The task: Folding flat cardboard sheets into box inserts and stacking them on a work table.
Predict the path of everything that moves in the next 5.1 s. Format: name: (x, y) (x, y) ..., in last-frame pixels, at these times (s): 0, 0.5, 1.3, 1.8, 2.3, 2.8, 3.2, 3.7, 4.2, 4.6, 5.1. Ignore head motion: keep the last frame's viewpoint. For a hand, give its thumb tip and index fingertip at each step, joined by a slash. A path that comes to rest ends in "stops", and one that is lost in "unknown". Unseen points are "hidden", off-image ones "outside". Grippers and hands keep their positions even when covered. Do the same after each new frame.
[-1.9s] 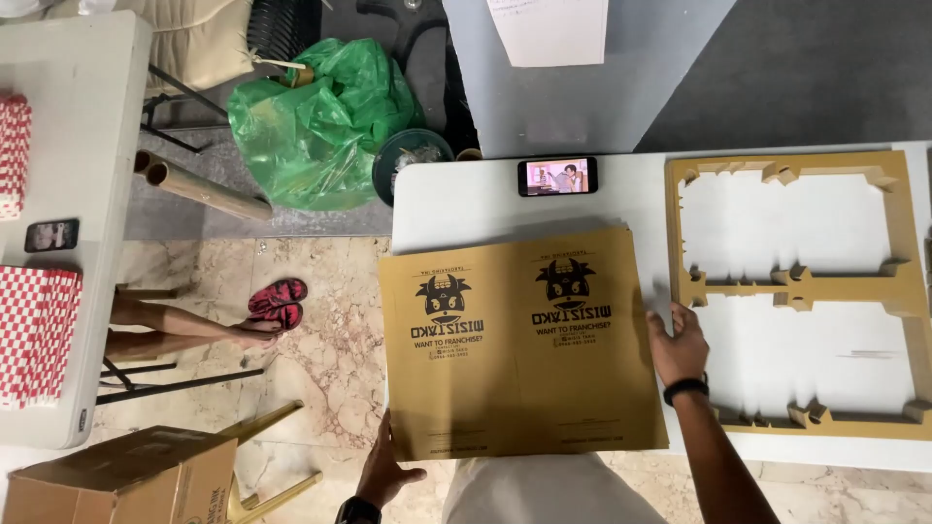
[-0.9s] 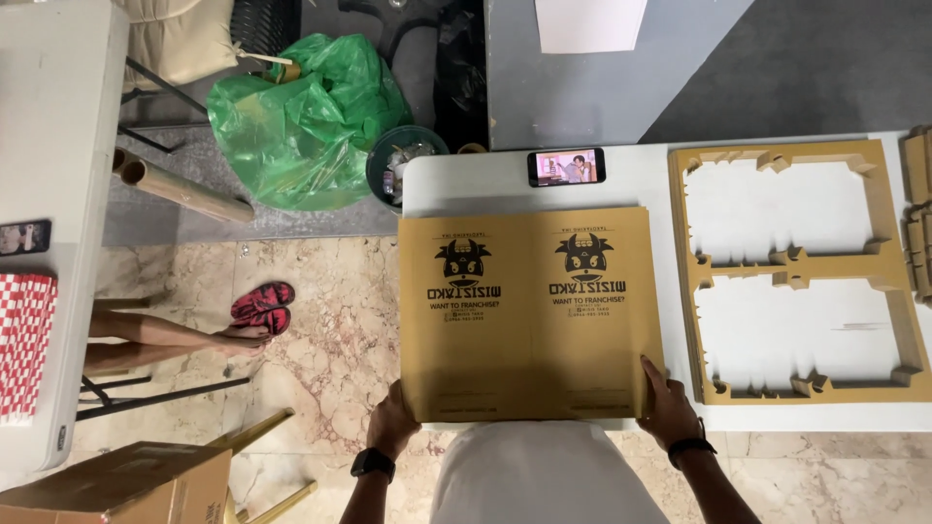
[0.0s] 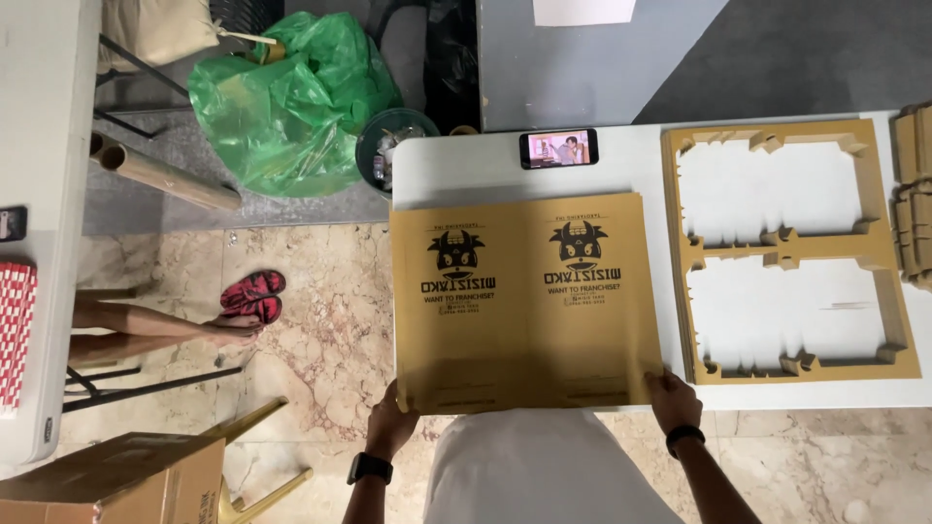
left hand: (411, 403)/(401, 375) (401, 326)/(391, 317) (410, 333)/(404, 322) (401, 370)/(400, 356) (390, 369)/(378, 352) (404, 390)/(393, 371) (403, 400)/(398, 389) (401, 395)/(398, 387) (406, 399)/(408, 391) (395, 396)/(397, 388) (398, 382)/(392, 388)
right hand: (649, 375)/(651, 369) (631, 288)/(646, 285) (625, 291)/(638, 288) (649, 360)/(655, 352) (626, 385)/(629, 392) (639, 372)/(641, 378) (639, 382)/(643, 382) (646, 389)/(665, 375) (646, 393)/(646, 401) stops

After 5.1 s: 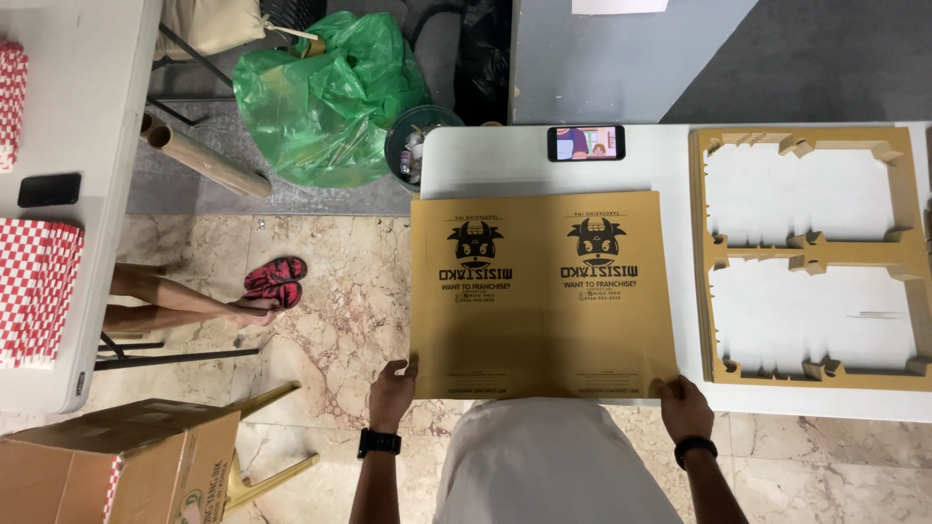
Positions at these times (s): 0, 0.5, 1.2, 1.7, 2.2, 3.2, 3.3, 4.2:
left hand: (416, 354)/(409, 363) (415, 358)/(412, 363) (416, 365)/(421, 372) (418, 355)/(422, 373) (419, 349)/(423, 369) (426, 351)/(422, 377) (426, 348)/(420, 379) (416, 362)/(425, 363)

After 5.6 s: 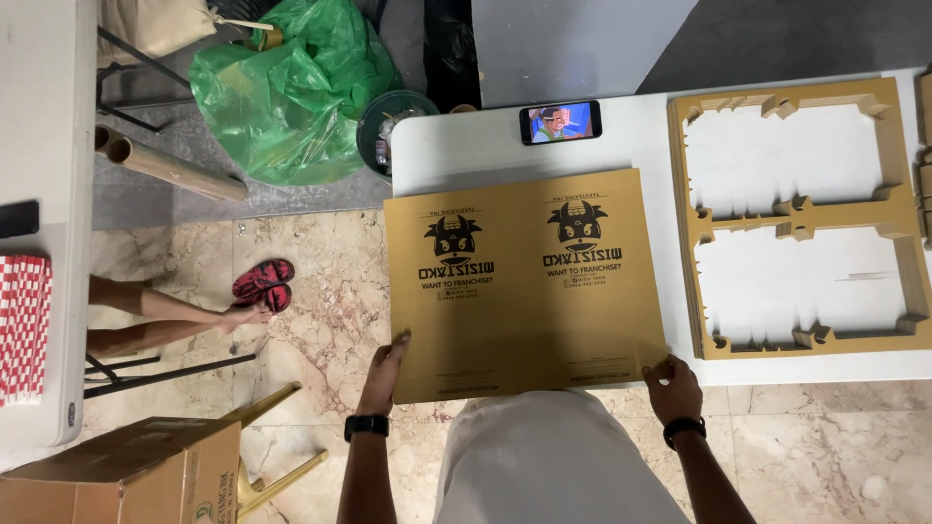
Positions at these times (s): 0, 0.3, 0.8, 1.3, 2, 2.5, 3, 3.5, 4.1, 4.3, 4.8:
stack of printed brown cardboard sheets: (521, 284) (523, 285) (526, 298) (523, 296) (528, 286) (531, 287) (533, 288) (544, 259) (564, 320) (566, 329) (543, 272)
left hand: (407, 338)/(408, 330) (417, 337)/(417, 336) (427, 363)/(432, 363) (430, 378)/(418, 386) (418, 369)/(419, 369) (416, 323)/(404, 328) (420, 298)/(421, 296) (428, 304)/(419, 298) (388, 320)/(396, 318) (391, 318)/(385, 308) (396, 312)/(358, 297)
right hand: (645, 370)/(657, 367) (655, 355)/(681, 340) (649, 291)/(662, 287) (647, 300)/(662, 295) (647, 303)/(657, 301) (651, 295)/(657, 297) (653, 285)/(647, 289) (662, 276)/(669, 270) (743, 274)/(707, 254) (738, 287)/(709, 253) (688, 281)/(717, 256)

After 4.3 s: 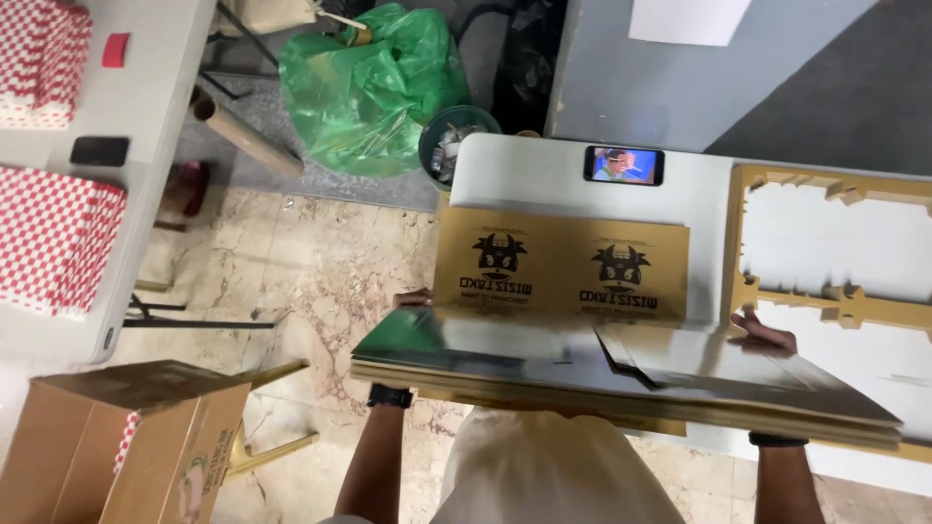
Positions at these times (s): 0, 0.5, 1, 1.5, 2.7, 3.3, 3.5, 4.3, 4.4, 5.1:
stack of printed brown cardboard sheets: (597, 364) (590, 303) (580, 320) (581, 327) (529, 323) (537, 325) (536, 326) (548, 317) (550, 319) (547, 307)
left hand: (431, 316)/(426, 305) (443, 310)/(408, 289) (445, 312)/(423, 326) (432, 312)/(424, 302) (436, 302)/(417, 301) (431, 359)/(435, 361) (517, 431)/(521, 450) (569, 418)/(565, 423) stops
right hand: (778, 360)/(752, 322) (730, 343)/(764, 324) (719, 350)/(732, 342) (711, 354)/(716, 364) (635, 331)/(664, 331) (639, 333)/(651, 330) (642, 331)/(656, 328) (642, 329)/(660, 323) (636, 335)/(660, 323) (633, 333)/(670, 318)

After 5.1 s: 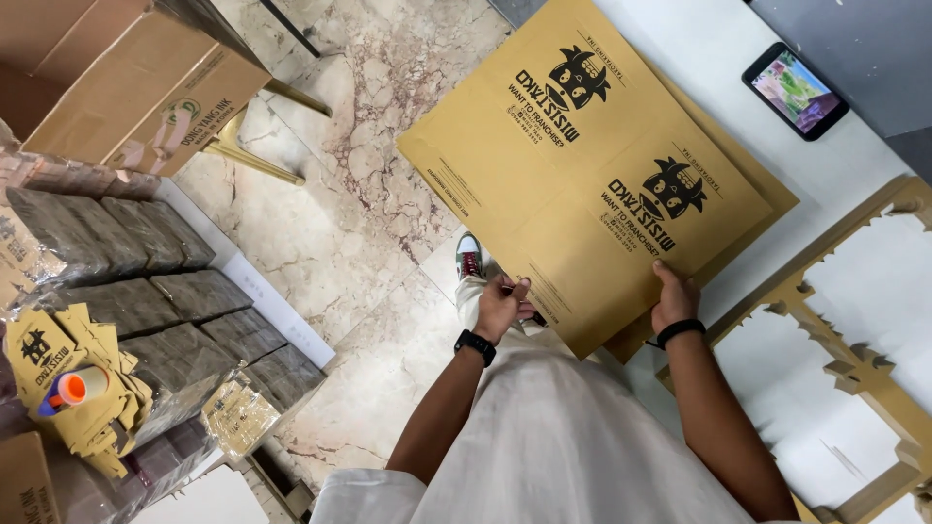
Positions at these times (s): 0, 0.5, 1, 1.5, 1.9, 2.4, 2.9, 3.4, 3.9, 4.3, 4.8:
stack of printed brown cardboard sheets: (590, 170) (584, 167) (575, 165) (570, 158) (572, 160) (567, 159) (571, 164) (583, 159) (579, 160) (580, 162) (574, 174)
left hand: (527, 279)/(521, 286) (525, 279)/(517, 287) (536, 277)/(532, 294) (536, 273)/(535, 292) (536, 282)/(535, 295) (537, 295)/(538, 300) (531, 284)/(531, 298) (540, 284)/(529, 293) (535, 294)/(535, 300) (534, 292)/(534, 298) (547, 298)/(541, 310)
right hand: (651, 245)/(690, 263) (614, 269)/(616, 269) (534, 299)/(559, 310) (538, 277)/(553, 285) (547, 277)/(552, 282) (553, 274)/(560, 279) (548, 279)/(561, 286) (550, 286)/(569, 299) (549, 290)/(560, 295) (554, 293)/(561, 300) (627, 287)/(658, 302)

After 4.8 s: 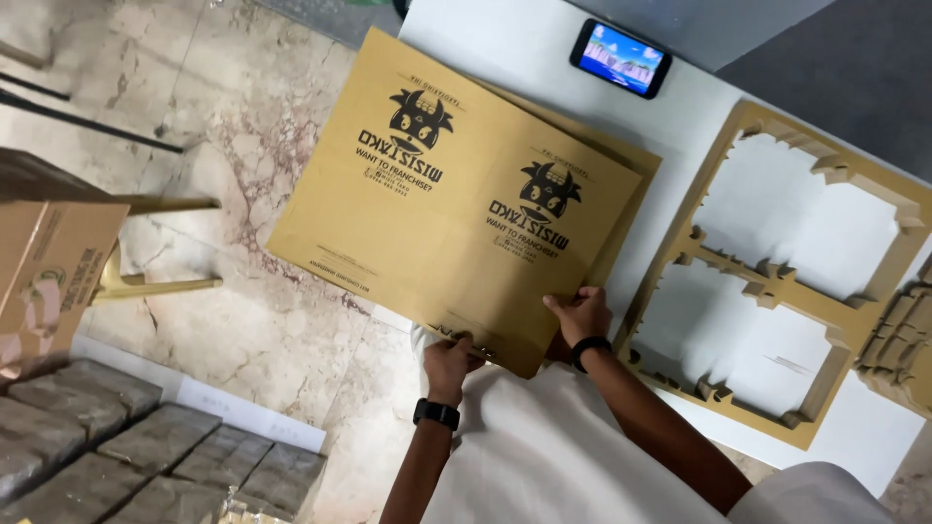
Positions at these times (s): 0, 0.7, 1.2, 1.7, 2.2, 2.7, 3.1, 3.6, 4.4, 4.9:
stack of printed brown cardboard sheets: (457, 208) (462, 213) (461, 220) (466, 223) (469, 228) (454, 213) (453, 215) (452, 219) (463, 207) (452, 214)
left hand: (479, 338)/(479, 351) (471, 334)/(476, 331) (468, 339)/(474, 345) (469, 339)/(469, 348) (455, 334)/(471, 343) (501, 379)/(479, 341) (523, 379)/(507, 336) (509, 367)/(508, 357) (430, 349)/(448, 347) (468, 335)/(472, 342)
right hand: (549, 294)/(584, 293) (541, 297)/(560, 291) (544, 301)/(557, 292) (550, 308)/(556, 309) (553, 299)/(561, 281) (552, 285)/(555, 284) (572, 268)/(572, 272) (585, 260)/(590, 268) (578, 267)/(579, 271) (535, 276)/(567, 281)

